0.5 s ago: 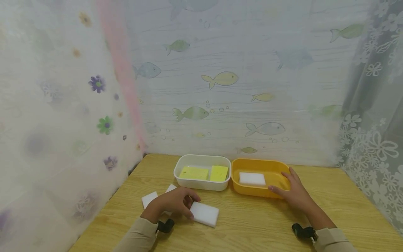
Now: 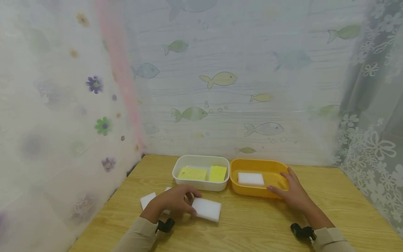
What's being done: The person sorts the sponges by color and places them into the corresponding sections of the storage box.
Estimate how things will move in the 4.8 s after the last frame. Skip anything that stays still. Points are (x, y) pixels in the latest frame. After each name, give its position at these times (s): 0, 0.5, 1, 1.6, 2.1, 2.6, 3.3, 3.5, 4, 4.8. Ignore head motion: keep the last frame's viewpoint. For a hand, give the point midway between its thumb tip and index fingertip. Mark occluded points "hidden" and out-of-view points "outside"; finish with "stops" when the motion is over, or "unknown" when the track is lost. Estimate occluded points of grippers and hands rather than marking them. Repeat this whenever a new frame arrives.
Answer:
white rectangular sponge: (207, 209) (217, 196) (227, 186) (236, 174) (243, 170) (248, 166) stops
left hand: (198, 205) (208, 193) (218, 184) (228, 174) (234, 171) (239, 166) (240, 161) (237, 161) (228, 164) (203, 169)

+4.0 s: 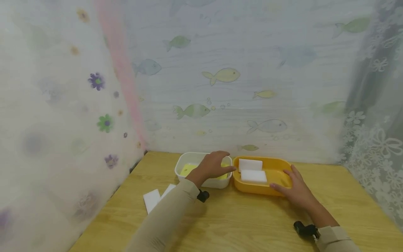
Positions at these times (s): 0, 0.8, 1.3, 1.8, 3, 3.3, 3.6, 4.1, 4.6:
white rectangular sponge: (168, 191) (168, 191) (168, 191) (168, 191) (171, 197) (172, 197) (174, 195) (181, 188) (193, 181)
left hand: (230, 162) (205, 167) (186, 172) (170, 184) (169, 194) (169, 195) (171, 192) (178, 184) (190, 179)

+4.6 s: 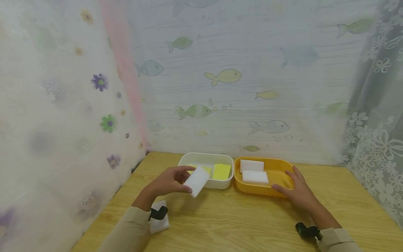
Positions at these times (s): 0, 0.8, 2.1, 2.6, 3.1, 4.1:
white rectangular sponge: (196, 181) (217, 169) (255, 164) (264, 167) (271, 170) (272, 176)
left hand: (192, 179) (214, 168) (253, 164) (262, 165) (269, 170) (260, 170)

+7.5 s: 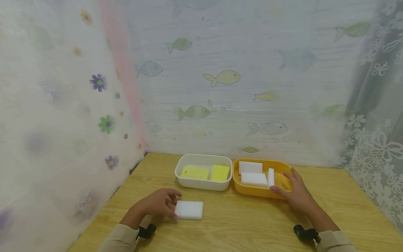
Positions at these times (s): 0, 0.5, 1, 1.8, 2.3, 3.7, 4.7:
white rectangular sponge: (189, 210) (190, 208) (193, 203) (208, 185) (221, 176) (251, 172) (254, 177)
left hand: (178, 207) (179, 208) (182, 202) (197, 185) (210, 177) (241, 172) (243, 178)

